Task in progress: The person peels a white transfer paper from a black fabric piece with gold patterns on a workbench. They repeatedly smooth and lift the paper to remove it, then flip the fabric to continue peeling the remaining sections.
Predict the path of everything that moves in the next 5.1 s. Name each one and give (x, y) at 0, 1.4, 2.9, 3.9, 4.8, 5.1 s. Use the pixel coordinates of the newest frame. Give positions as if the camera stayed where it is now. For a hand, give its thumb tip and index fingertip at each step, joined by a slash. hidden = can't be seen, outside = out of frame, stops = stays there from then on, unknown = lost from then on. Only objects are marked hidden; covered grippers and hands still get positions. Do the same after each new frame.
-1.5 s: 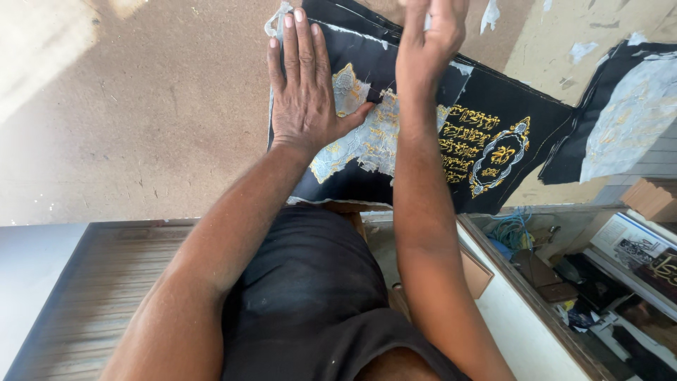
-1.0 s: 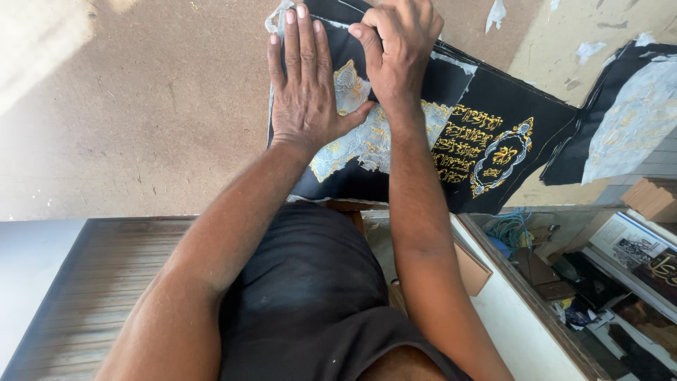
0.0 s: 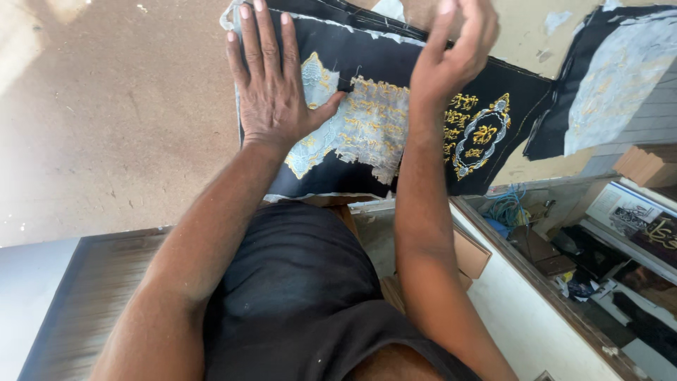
black fabric panel with gold embroidery: (336, 114) (305, 118) (310, 115) (311, 108) (314, 60) (412, 66)
left hand: (342, 98)/(280, 21) (403, 118)/(359, 53) (406, 115)/(364, 48) (138, 252)/(113, 238) (267, 134)/(223, 93) (419, 174)/(420, 148)
right hand: (429, 15)/(444, 6) outside (462, 168)/(496, 136) (281, 210)/(281, 186) (306, 171)/(302, 156) (435, 99)/(433, 84)

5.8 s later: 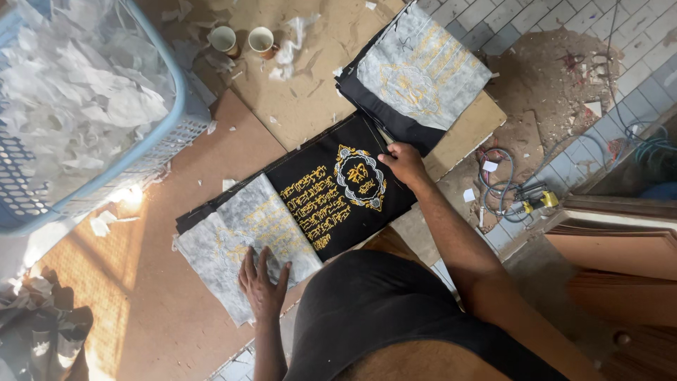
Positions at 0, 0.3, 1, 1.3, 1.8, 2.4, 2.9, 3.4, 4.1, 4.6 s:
black fabric panel with gold embroidery: (338, 188) (341, 191) (353, 186) stops
black fabric panel with gold embroidery: (249, 246) (248, 246) (251, 254) (255, 256) (246, 262) (244, 264) (252, 254) (239, 270) (256, 257) (258, 258)
white transfer paper sheet: (249, 246) (249, 246) (249, 246) (255, 256) (246, 260) (241, 264) (252, 252) (237, 270) (260, 254) (265, 246)
left hand: (289, 266)/(265, 249) (288, 266)/(264, 248) (223, 312)/(214, 300) (212, 340)/(202, 330) (219, 338)/(214, 330) (246, 324)/(241, 332) (252, 321)/(245, 333) (245, 317)/(228, 301) (267, 298)/(240, 275) (273, 294)/(245, 268)
right hand: (380, 156)/(389, 148) (391, 194)/(400, 165) (278, 302)/(270, 280) (266, 318)/(261, 305) (257, 313)/(259, 307) (244, 317)/(246, 306) (240, 297)/(251, 294) (239, 321)/(242, 298) (287, 280)/(300, 271) (315, 273)/(322, 276)

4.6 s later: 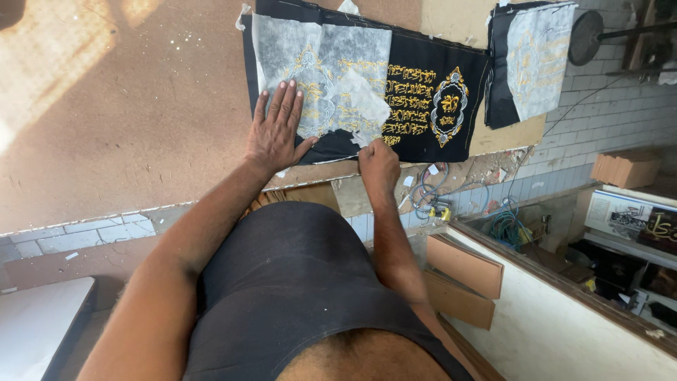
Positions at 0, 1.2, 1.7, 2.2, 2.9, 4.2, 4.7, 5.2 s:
black fabric panel with gold embroidery: (319, 90) (323, 92) (326, 85) (317, 81) (296, 81) (305, 89) (304, 87) (300, 99)
white transfer paper sheet: (330, 83) (338, 75) (342, 69) (327, 66) (290, 62) (300, 70) (297, 69) (289, 55)
torn white paper strip: (366, 138) (419, 165) hidden hidden hidden hidden hidden hidden
left hand: (316, 138)/(298, 91) (336, 137)/(339, 100) (338, 133)/(342, 95) (289, 153)/(280, 137) (272, 154)/(257, 155) (281, 160)/(254, 160) stops
right hand: (363, 145)/(367, 152) (417, 170)/(424, 163) (368, 99)/(368, 95) (377, 95)/(372, 74) (314, 95)/(306, 93) (273, 105)/(266, 109) (284, 131)/(260, 127) (268, 78)/(259, 66)

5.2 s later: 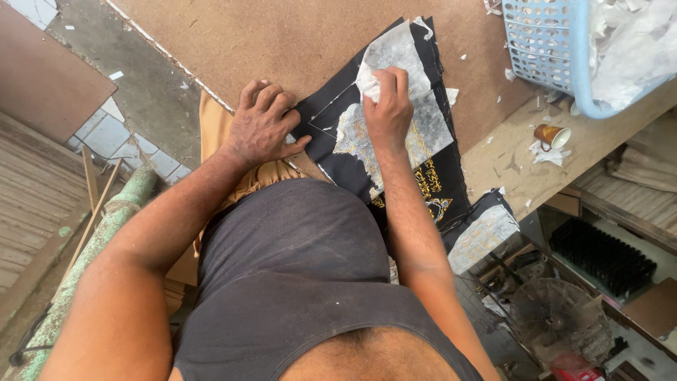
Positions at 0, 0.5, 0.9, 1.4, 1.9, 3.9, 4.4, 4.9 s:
black fabric panel with gold embroidery: (370, 122) (379, 114) (400, 106) (395, 110) (397, 105) (403, 107) (395, 110) (390, 110)
white transfer paper sheet: (397, 90) (401, 81) (409, 82) (406, 45) (413, 45) (419, 109) (441, 105) (420, 85)
left hand: (308, 141)/(288, 120) (310, 139)/(289, 120) (351, 120)/(346, 92) (351, 119)/(347, 92) (355, 117)/(350, 91) (357, 113)/(355, 87) (376, 105)/(372, 65) (383, 102)/(377, 43)
right hand: (368, 84)/(375, 72) (398, 65)/(408, 53) (367, 84)/(380, 68) (411, 33)/(416, 24) (418, 49)/(414, 29) unknown

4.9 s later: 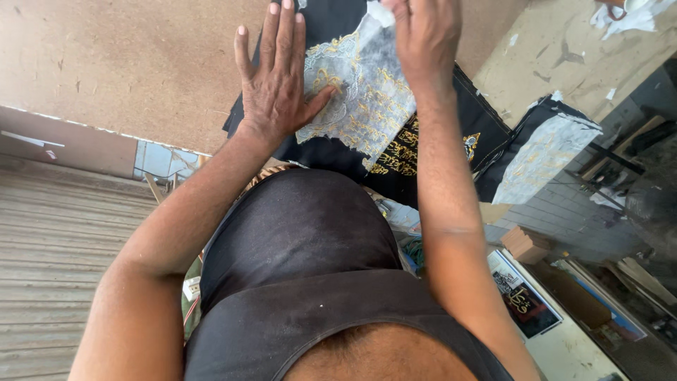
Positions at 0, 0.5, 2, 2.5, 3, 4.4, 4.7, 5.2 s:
black fabric panel with gold embroidery: (344, 93) (343, 98) (362, 100) (355, 88) (356, 85) (340, 115) (338, 108) (343, 113)
white transfer paper sheet: (381, 37) (381, 71) (429, 110) hidden hidden hidden hidden hidden
left hand: (334, 87)/(296, 23) (362, 85)/outside (376, 87)/(345, 4) (370, 85)/(345, 3) (368, 81)/outside (203, 123)/(204, 115) (240, 113)/(242, 119) (289, 124)/(292, 113)
right hand: (379, 7)/(388, 8) (372, 66)/(395, 63) (428, 98)/(437, 99) unknown

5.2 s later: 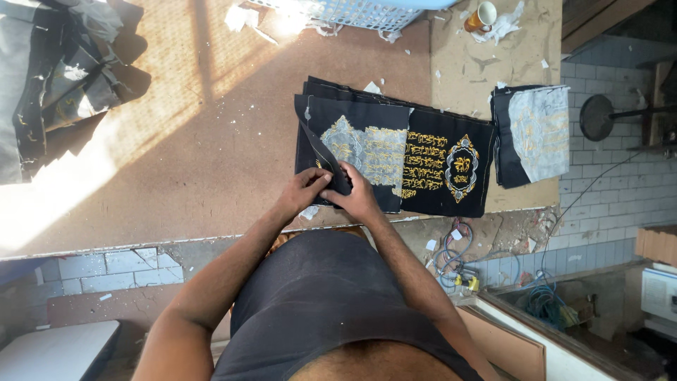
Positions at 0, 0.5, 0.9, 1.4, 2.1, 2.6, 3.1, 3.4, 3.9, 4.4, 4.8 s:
black fabric panel with gold embroidery: (354, 153) (395, 146) (394, 152) (399, 147) (415, 161) (376, 152) (359, 161) (421, 178) (433, 181) (439, 179) (435, 176)
stack of black embroidered fabric: (365, 97) (365, 97) (373, 155) (373, 152) (408, 162) (374, 153) (362, 161) (421, 179) (426, 185) (421, 185) (413, 184)
left hand: (325, 177)/(325, 175) (332, 176)/(325, 156) (325, 160)/(302, 135) (326, 151)/(288, 146) (351, 181)/(356, 173) (303, 161)/(296, 149) (333, 178)/(339, 159) (371, 214)/(386, 206) (387, 226)/(382, 212) (418, 188)/(414, 176) (384, 157)/(379, 158)
right hand: (327, 191)/(336, 167) (477, 162)/(475, 157) (474, 198)/(474, 197) (469, 185)/(489, 183) (463, 183)/(468, 177) (403, 157)/(417, 126) (390, 174)/(395, 155) (472, 211)/(481, 200) (506, 208)/(525, 199) (425, 179)/(430, 178) (422, 180)/(427, 180)

